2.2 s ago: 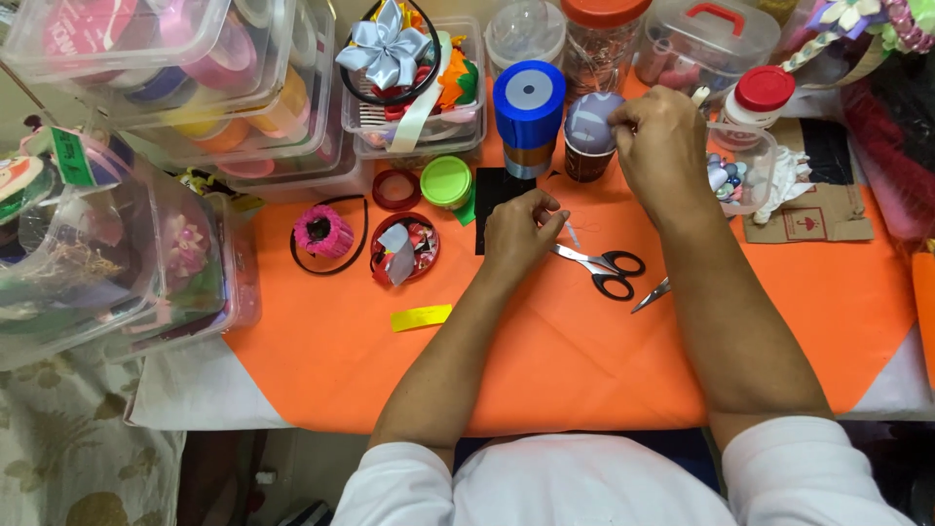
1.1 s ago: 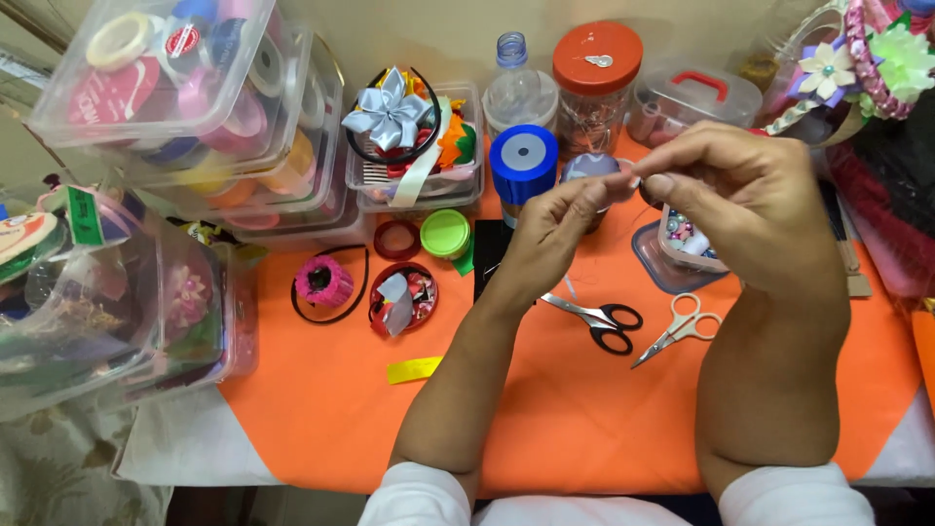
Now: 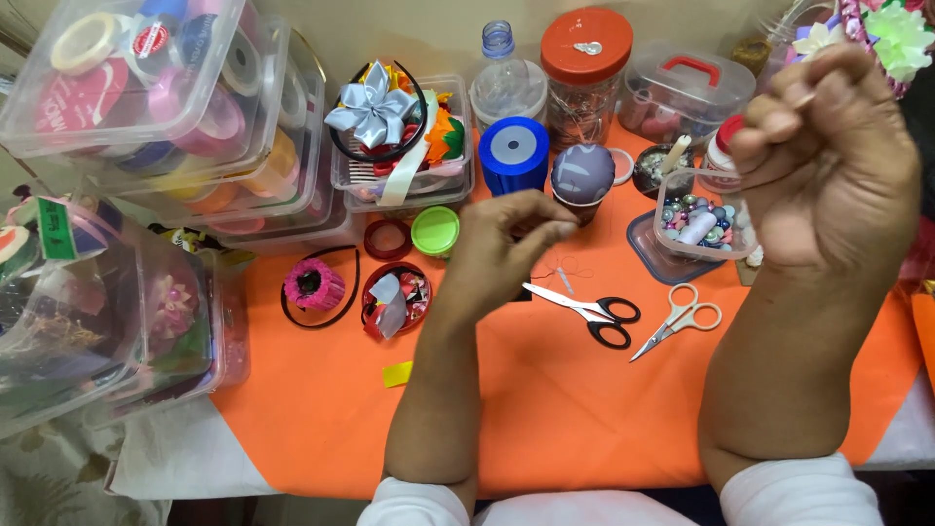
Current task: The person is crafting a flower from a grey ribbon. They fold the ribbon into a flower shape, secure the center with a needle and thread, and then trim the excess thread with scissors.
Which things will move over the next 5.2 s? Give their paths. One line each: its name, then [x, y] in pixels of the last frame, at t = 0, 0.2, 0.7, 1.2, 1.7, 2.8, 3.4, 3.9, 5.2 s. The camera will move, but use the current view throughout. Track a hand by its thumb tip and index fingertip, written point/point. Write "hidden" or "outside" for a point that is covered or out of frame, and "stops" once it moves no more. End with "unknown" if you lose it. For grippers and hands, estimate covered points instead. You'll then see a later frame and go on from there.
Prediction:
clear sewing box with red handle: [684, 94] [684, 94] [684, 94] [684, 94] [684, 94] [684, 94] [684, 94] [684, 94] [659, 102]
thin strand of thread: [565, 205] [537, 208] [496, 239] [476, 249] hidden hidden hidden hidden hidden
left hand: [569, 225]/[573, 224] [512, 202]/[517, 202] [506, 193]/[506, 193] [456, 207]/[457, 207] [378, 206]/[380, 198] [455, 248]/[410, 183] [563, 254]/[583, 204] [421, 254]/[412, 254] [264, 330]/[227, 352]
right hand: [826, 86]/[830, 70] [911, 83]/[906, 77] [653, 132]/[633, 130] [613, 155]/[602, 154] [655, 143]/[645, 139] [670, 184]/[665, 184] [575, 259]/[590, 264] [887, 101]/[897, 87] [677, 124]/[673, 50]

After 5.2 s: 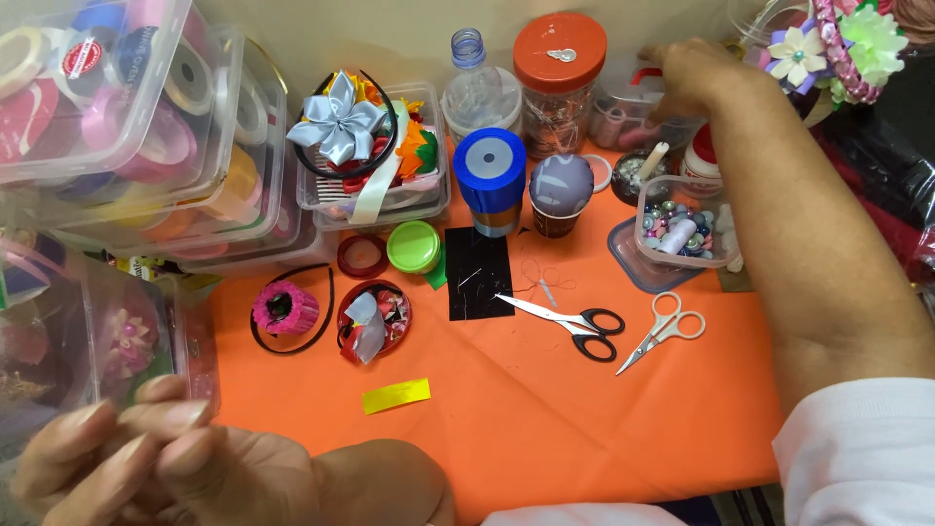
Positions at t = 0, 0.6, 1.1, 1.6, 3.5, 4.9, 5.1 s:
clear sewing box with red handle: [634, 105] [629, 112] [656, 107] [656, 107] [647, 107] [661, 91] [659, 94]
left hand: [207, 402]/[168, 426] [144, 455]/[128, 457] [50, 513]/[91, 497] outside/[89, 511] [155, 511]/[164, 473] [215, 344]/[214, 335] unknown
right hand: [652, 127]/[645, 52] [650, 90]/[648, 47] [567, 227]/[539, 153] [569, 227]/[559, 120] [665, 140]/[668, 59] [700, 60]/[693, 73] [662, 95]/[649, 80]

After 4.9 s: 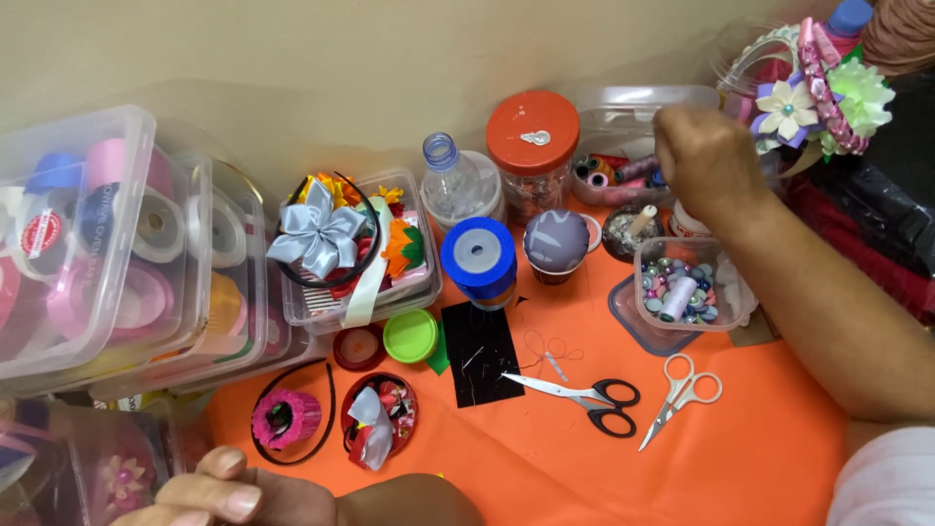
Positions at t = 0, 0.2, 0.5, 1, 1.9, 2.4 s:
right hand: [665, 123]/[660, 135] [633, 156]/[618, 144] [610, 168]/[595, 144] [658, 158]/[613, 146] [611, 191]/[593, 159] [617, 164]/[611, 142]

